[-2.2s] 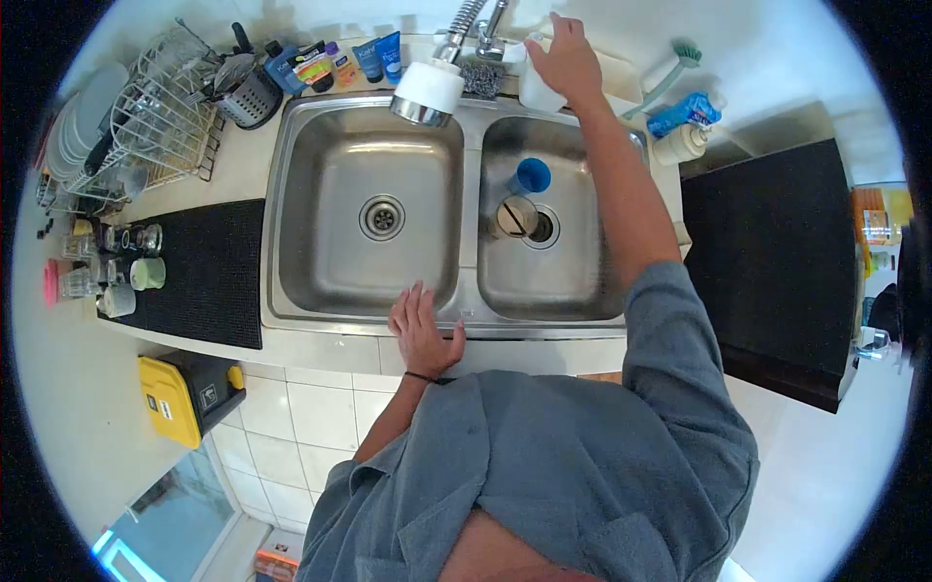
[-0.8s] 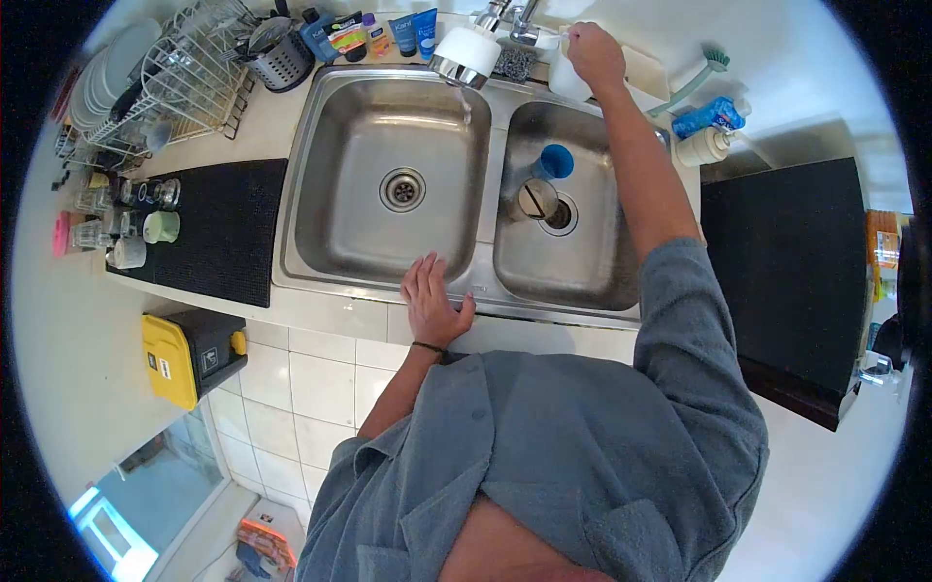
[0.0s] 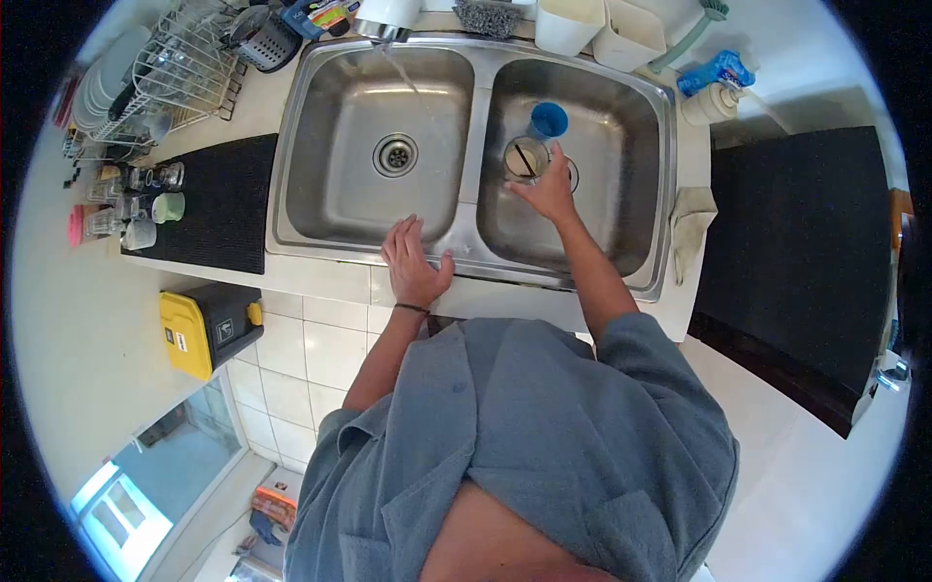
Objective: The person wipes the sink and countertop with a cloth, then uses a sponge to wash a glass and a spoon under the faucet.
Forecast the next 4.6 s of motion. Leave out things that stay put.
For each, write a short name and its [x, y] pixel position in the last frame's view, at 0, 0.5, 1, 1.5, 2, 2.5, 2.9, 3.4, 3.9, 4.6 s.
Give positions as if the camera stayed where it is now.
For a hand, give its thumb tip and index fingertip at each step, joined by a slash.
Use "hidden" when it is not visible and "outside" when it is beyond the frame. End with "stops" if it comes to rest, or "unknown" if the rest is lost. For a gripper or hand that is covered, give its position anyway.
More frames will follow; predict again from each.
clear drinking glass: [524, 160] [522, 157] [540, 183] [525, 206] [545, 195] [545, 187] stops
black bent straw: [524, 159] [523, 156] [545, 183] [532, 213] [545, 196] [539, 188] [529, 189] [529, 187] stops
left hand: [443, 253]/[420, 219] [443, 252]/[419, 221] [469, 238]/[445, 191] [522, 237]/[510, 175] [541, 223]/[532, 174] [543, 213]/[535, 174] [533, 215]/[526, 177] [535, 213]/[525, 178] [535, 213]/[525, 176] [539, 211]/[530, 168]
right hand: [510, 183]/[555, 142] [508, 174]/[542, 138] [522, 202]/[564, 160] [482, 234]/[561, 174] [597, 282]/[635, 272] [667, 289]/[692, 276] [690, 282]/[710, 270] [690, 283]/[708, 271] [687, 293]/[706, 280] [682, 296]/[701, 285]

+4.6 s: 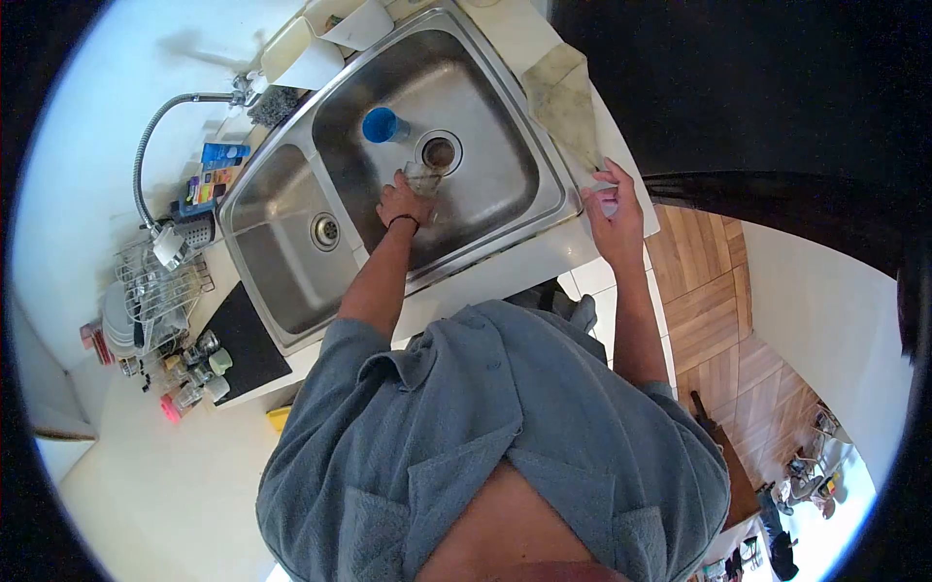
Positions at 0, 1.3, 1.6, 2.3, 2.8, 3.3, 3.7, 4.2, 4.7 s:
clear drinking glass: [421, 179] [411, 201] [385, 201] [274, 229] [250, 227] [308, 200] [319, 185] [318, 197] [329, 196]
black bent straw: [424, 176] [426, 196] [485, 148] [435, 170] [441, 167] stops
flexible faucet with white head: [170, 247] [170, 247] [170, 247] [170, 247] [172, 238] [213, 194] stops
left hand: [431, 201]/[399, 173] [414, 228]/[385, 190] [402, 223]/[359, 196] [297, 235]/[257, 229] [281, 236]/[239, 229] [334, 222]/[287, 194] [345, 181]/[300, 180] [317, 191]/[284, 198] [343, 196]/[296, 178]
right hand: [586, 192]/[607, 161] [416, 214]/[427, 203] [464, 158]/[476, 156] [385, 208]/[409, 174] [171, 263]/[177, 201] [212, 219]/[213, 183] [308, 149]/[319, 123] [446, 167]/[449, 160] [423, 204]/[431, 187]

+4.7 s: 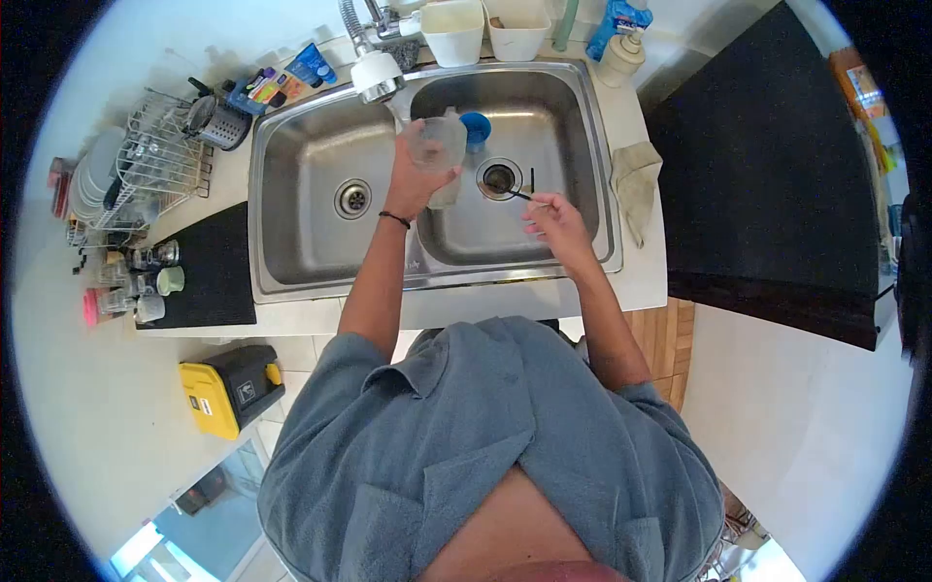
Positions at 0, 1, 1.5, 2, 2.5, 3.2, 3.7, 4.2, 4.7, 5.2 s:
clear drinking glass: [438, 157] [424, 144] [420, 146] [400, 154] [418, 160] [450, 145] [465, 175] [482, 193] [479, 199] [478, 205]
left hand: [455, 165]/[413, 124] [393, 198]/[368, 165] [393, 174]/[405, 172] [377, 148]/[370, 149] [428, 158]/[401, 138] [426, 146]/[454, 141] [461, 162]/[468, 152] [458, 169]/[493, 179] [460, 177]/[484, 186] [462, 181]/[474, 190]
right hand: [530, 208]/[532, 198] [407, 169]/[438, 115] [411, 163]/[431, 113] [438, 196]/[449, 165] [496, 222]/[504, 208] [444, 183]/[480, 143] [491, 141]/[496, 133] [450, 17]/[451, 17] [436, 41]/[439, 38] [438, 42]/[439, 35]

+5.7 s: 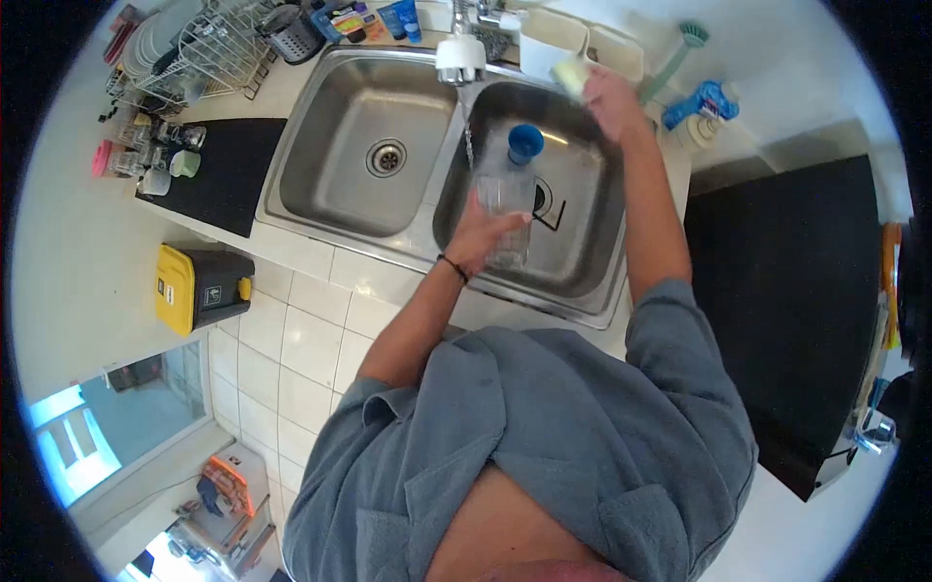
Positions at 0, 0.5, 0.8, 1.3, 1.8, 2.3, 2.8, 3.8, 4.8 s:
clear drinking glass: [505, 212] [546, 204] [533, 199] [512, 220] [541, 230] [544, 182] [535, 185] [537, 171] [540, 171]
yellow-green sponge: [572, 77] [547, 215] [534, 199] [540, 223] [537, 192] [534, 161] [529, 163] [532, 150] [529, 145]
left hand: [527, 218]/[501, 183] [544, 241]/[553, 173] [524, 215]/[547, 167] [512, 245]/[552, 226] [520, 252]/[571, 212] [543, 150]/[551, 164] [538, 148]/[541, 157] [541, 138]/[542, 146] [539, 150]/[547, 156]
right hand: [579, 93]/[571, 69] [568, 226]/[544, 212] [538, 198]/[528, 184] [553, 250]/[542, 240] [538, 219]/[528, 207] [522, 185]/[522, 160] [519, 195]/[523, 164] [523, 193]/[523, 166] [528, 163]/[526, 147]

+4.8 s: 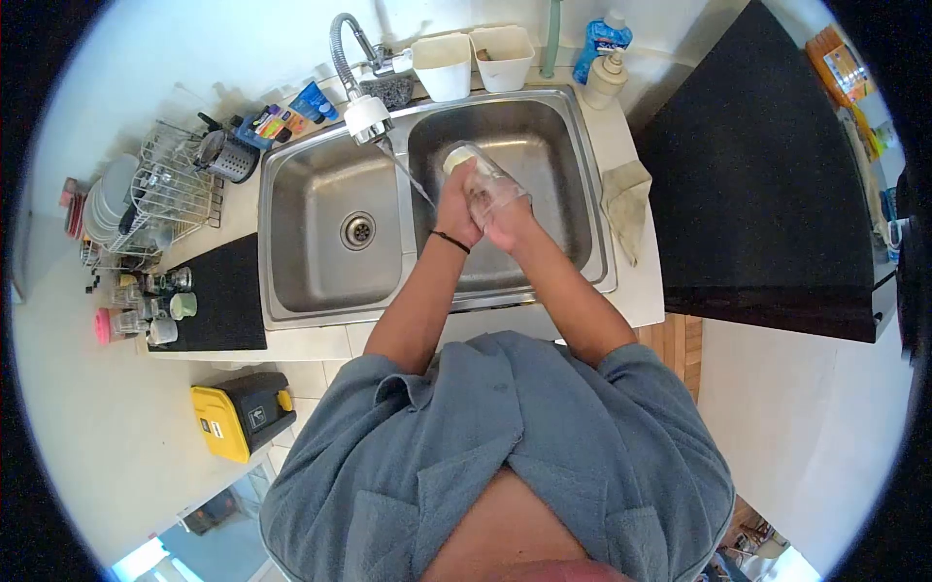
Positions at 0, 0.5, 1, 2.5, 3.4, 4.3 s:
yellow-green sponge: [462, 162] [468, 182] [470, 182] [467, 192] [515, 163] [498, 133]
left hand: [472, 162]/[482, 164] [467, 156]/[483, 158] [470, 162]/[485, 166] [462, 164]/[482, 167] [474, 154]/[494, 155] [517, 184]/[496, 153]
right hand: [468, 178]/[461, 165] [462, 186]/[458, 164] [467, 188]/[460, 173] [462, 200]/[461, 177] [518, 173]/[507, 155] [494, 133]/[487, 135]

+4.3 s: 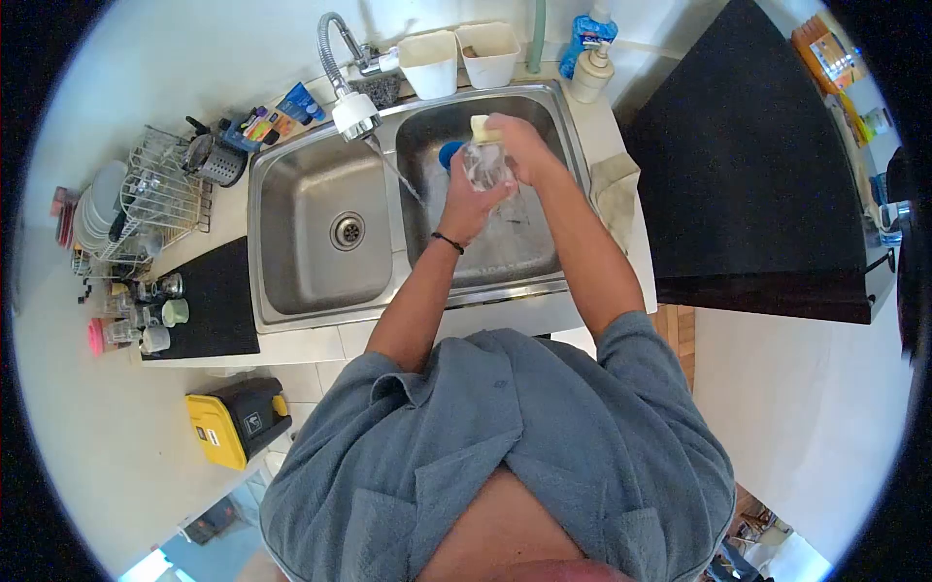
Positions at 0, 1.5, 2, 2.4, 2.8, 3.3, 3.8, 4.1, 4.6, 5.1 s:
clear drinking glass: [485, 164] [478, 169] [483, 176] [483, 170] [485, 168] [499, 176] [493, 190] [494, 190] [489, 185] [489, 199]
yellow-green sponge: [485, 128] [477, 184] [518, 154] [498, 176] [497, 191] [482, 158] [482, 177] [482, 177] [477, 167] [482, 191]
left hand: [505, 178]/[484, 148] [453, 154]/[483, 148] [461, 149]/[485, 147] [465, 147]/[463, 151] [472, 140]/[472, 144] [494, 161]/[489, 154] [487, 163]/[496, 164] [487, 164]/[493, 165] [482, 162]/[497, 164] [467, 161]/[483, 163]
right hand: [481, 128]/[475, 131] [491, 203]/[488, 171] [528, 168]/[528, 131] [497, 194]/[505, 170] [481, 196]/[493, 180] [477, 190]/[471, 170] [473, 205]/[472, 174] [470, 201]/[462, 173] [472, 208]/[468, 176] [478, 216]/[469, 193]

